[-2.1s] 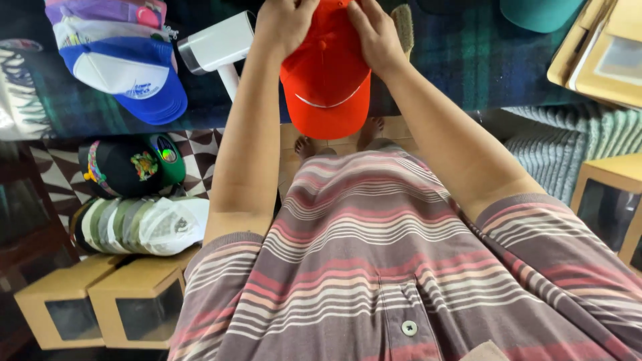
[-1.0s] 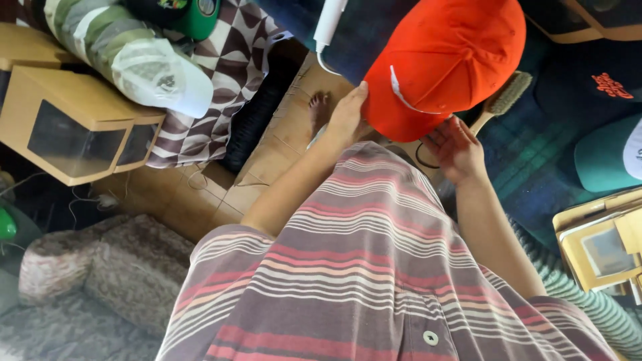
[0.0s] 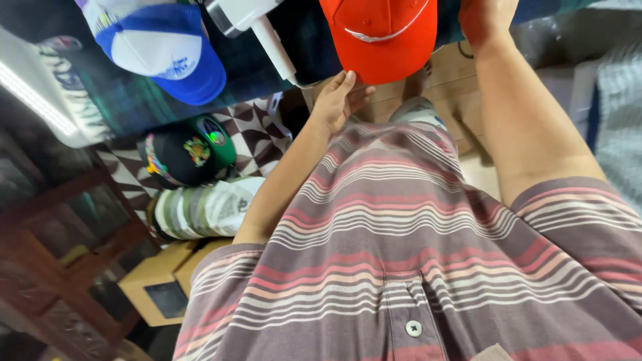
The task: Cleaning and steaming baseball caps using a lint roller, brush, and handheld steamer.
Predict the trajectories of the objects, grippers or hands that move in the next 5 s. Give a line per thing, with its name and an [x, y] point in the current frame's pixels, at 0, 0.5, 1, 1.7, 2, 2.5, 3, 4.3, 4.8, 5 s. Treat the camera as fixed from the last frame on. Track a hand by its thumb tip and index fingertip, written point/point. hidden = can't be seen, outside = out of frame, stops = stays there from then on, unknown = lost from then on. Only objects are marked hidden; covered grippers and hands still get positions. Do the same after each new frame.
red baseball cap: [381, 20] [351, 19] outside outside outside outside outside outside stops
wooden bristle brush: [465, 59] [457, 112] [435, 76] [390, 4] outside outside outside hidden outside outside
left hand: [355, 70]/[363, 68] [339, 58]/[342, 55] [334, 47]/[331, 41] [345, 56]/[341, 49] [345, 62]/[344, 53] [343, 65]/[341, 59] [341, 62]/[343, 63] [367, 67]/[365, 67] [351, 57]/[348, 52] [350, 59]/[347, 53]

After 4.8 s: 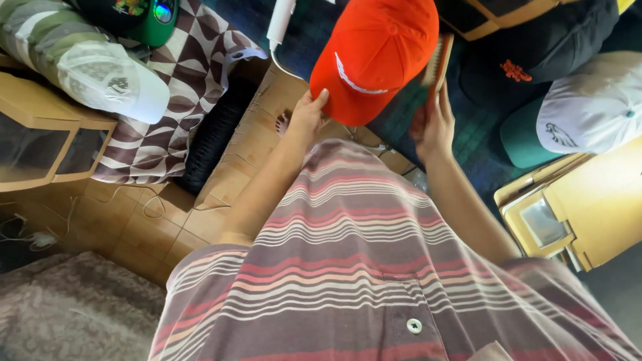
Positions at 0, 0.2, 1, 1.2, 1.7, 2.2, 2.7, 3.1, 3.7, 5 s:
wooden bristle brush: [438, 68] [445, 39] [428, 107] [397, 119] [305, 71] [315, 56] [383, 126] [404, 113] [391, 45] hidden
left hand: [327, 90]/[328, 86] [325, 90]/[326, 86] [327, 89]/[327, 87] [318, 84]/[327, 84] [283, 94]/[321, 80] [275, 96]/[316, 82] [282, 91]/[316, 85] [295, 80]/[320, 79] [312, 82]/[318, 86] [324, 98]/[324, 93]
right hand: [436, 94]/[442, 80] [445, 66]/[452, 51] [437, 134]/[446, 114] [409, 149]/[409, 141] [318, 104]/[309, 73] [328, 86]/[321, 58] [398, 155]/[392, 141] [418, 139]/[413, 129] [425, 77]/[421, 54] unknown

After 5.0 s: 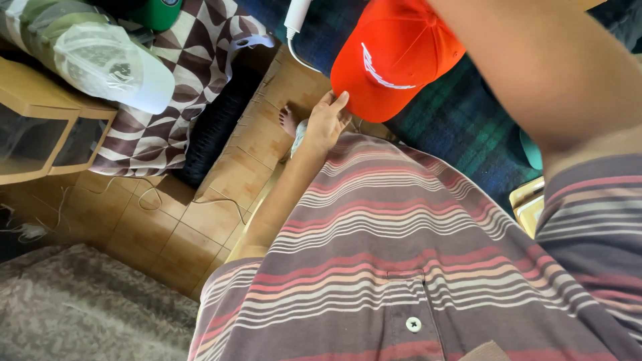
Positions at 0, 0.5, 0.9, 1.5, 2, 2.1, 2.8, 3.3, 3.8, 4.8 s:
red baseball cap: [396, 52] [399, 50] [397, 54] [394, 44] [395, 40] [392, 43] [395, 39] [386, 44] [393, 35] [406, 37]
wooden bristle brush: hidden hidden [454, 100] [465, 64] [383, 127] [410, 101] [342, 75] [348, 109] [418, 89] [492, 16]
left hand: [348, 92]/[345, 85] [343, 99]/[339, 95] [348, 65]/[342, 51] [349, 38]/[351, 47] [343, 43]/[347, 57] [342, 45]/[347, 58] [339, 34]/[346, 55] [331, 18]/[344, 58] [345, 49]/[347, 57] [366, 61]/[358, 23]

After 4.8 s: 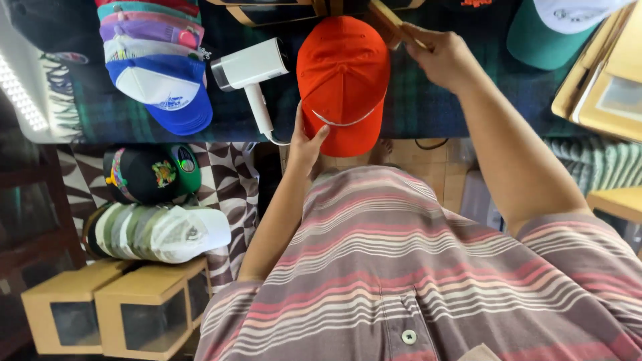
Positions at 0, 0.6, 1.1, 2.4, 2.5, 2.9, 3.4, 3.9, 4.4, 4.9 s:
red baseball cap: [343, 84] [347, 82] [349, 82] [331, 86] [328, 92] [326, 89] [328, 89] [332, 94] [344, 101] [346, 91]
wooden bristle brush: [391, 24] [392, 30] [406, 50] [293, 37] [291, 44] [301, 34] [287, 63] [339, 63] [407, 49] [320, 21]
left hand: [327, 124]/[304, 100] [330, 124]/[303, 104] [387, 108]/[366, 77] [279, 46]/[292, 32] [279, 47]/[292, 35] [280, 48]/[289, 31] [278, 83]/[277, 57] [299, 80]/[321, 64] [368, 50]/[367, 62] [306, 28]/[315, 9]
right hand: [411, 44]/[404, 26] [417, 37]/[408, 31] [433, 77]/[417, 82] [355, 49]/[367, 25] [355, 50]/[367, 26] [356, 53]/[366, 31] [356, 51]/[367, 29] [362, 79]/[381, 48] [355, 98]/[392, 70] [356, 96]/[394, 67]

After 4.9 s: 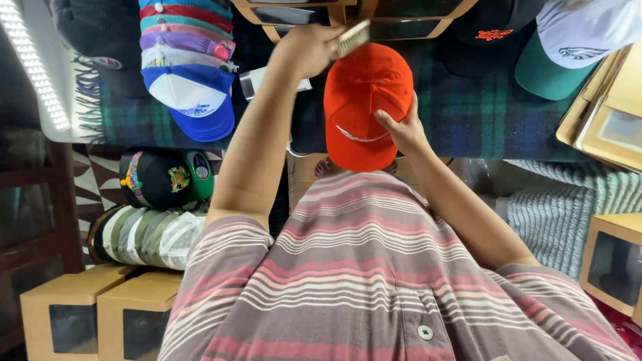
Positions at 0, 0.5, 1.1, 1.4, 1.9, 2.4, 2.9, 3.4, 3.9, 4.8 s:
wooden bristle brush: [349, 40] [314, 96] [317, 96] [322, 78] [320, 115] [322, 142] [418, 158] [393, 169] [331, 156] [352, 82]
left hand: [336, 46]/[345, 29] [304, 108]/[306, 94] [309, 123]/[303, 101] [310, 104]/[307, 82] [314, 142]/[309, 121] [329, 167]/[317, 151] [393, 188]/[415, 173] [363, 185]/[384, 177] [340, 179]/[333, 165] [337, 114]/[339, 91]
right hand: [377, 111]/[411, 87] [376, 108]/[414, 87] [377, 111]/[407, 86] [380, 110]/[406, 87] [382, 107]/[409, 87] [375, 104]/[406, 56] [356, 87]/[346, 67] [357, 88]/[349, 70] [356, 89]/[349, 69] [392, 64]/[381, 45]

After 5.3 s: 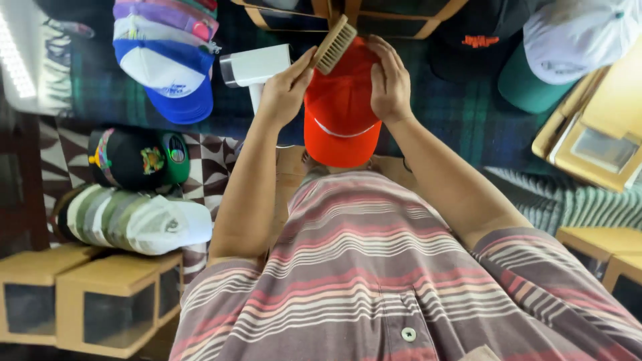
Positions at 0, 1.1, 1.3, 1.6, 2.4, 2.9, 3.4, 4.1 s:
red baseball cap: [343, 100] [342, 91] [356, 98] [358, 98] [359, 93] stops
wooden bristle brush: [332, 48] [294, 94] [305, 99] [311, 89] [308, 60] stops
black caps with orange lettering: [480, 32] [480, 32] [480, 32] [480, 32] [480, 32] outside [504, 12] [478, 39]
left hand: [308, 71]/[312, 47] [282, 110]/[286, 97] [300, 118]/[301, 121] [309, 107]/[306, 102] [440, 100]/[455, 87] [453, 57]/[428, 46] [461, 54]/[440, 39] [429, 78]/[416, 58]
right hand: [378, 61]/[369, 43] [384, 61]/[381, 43] [395, 105]/[392, 95] [374, 142]/[377, 139] [448, 118]/[444, 115] outside outside outside

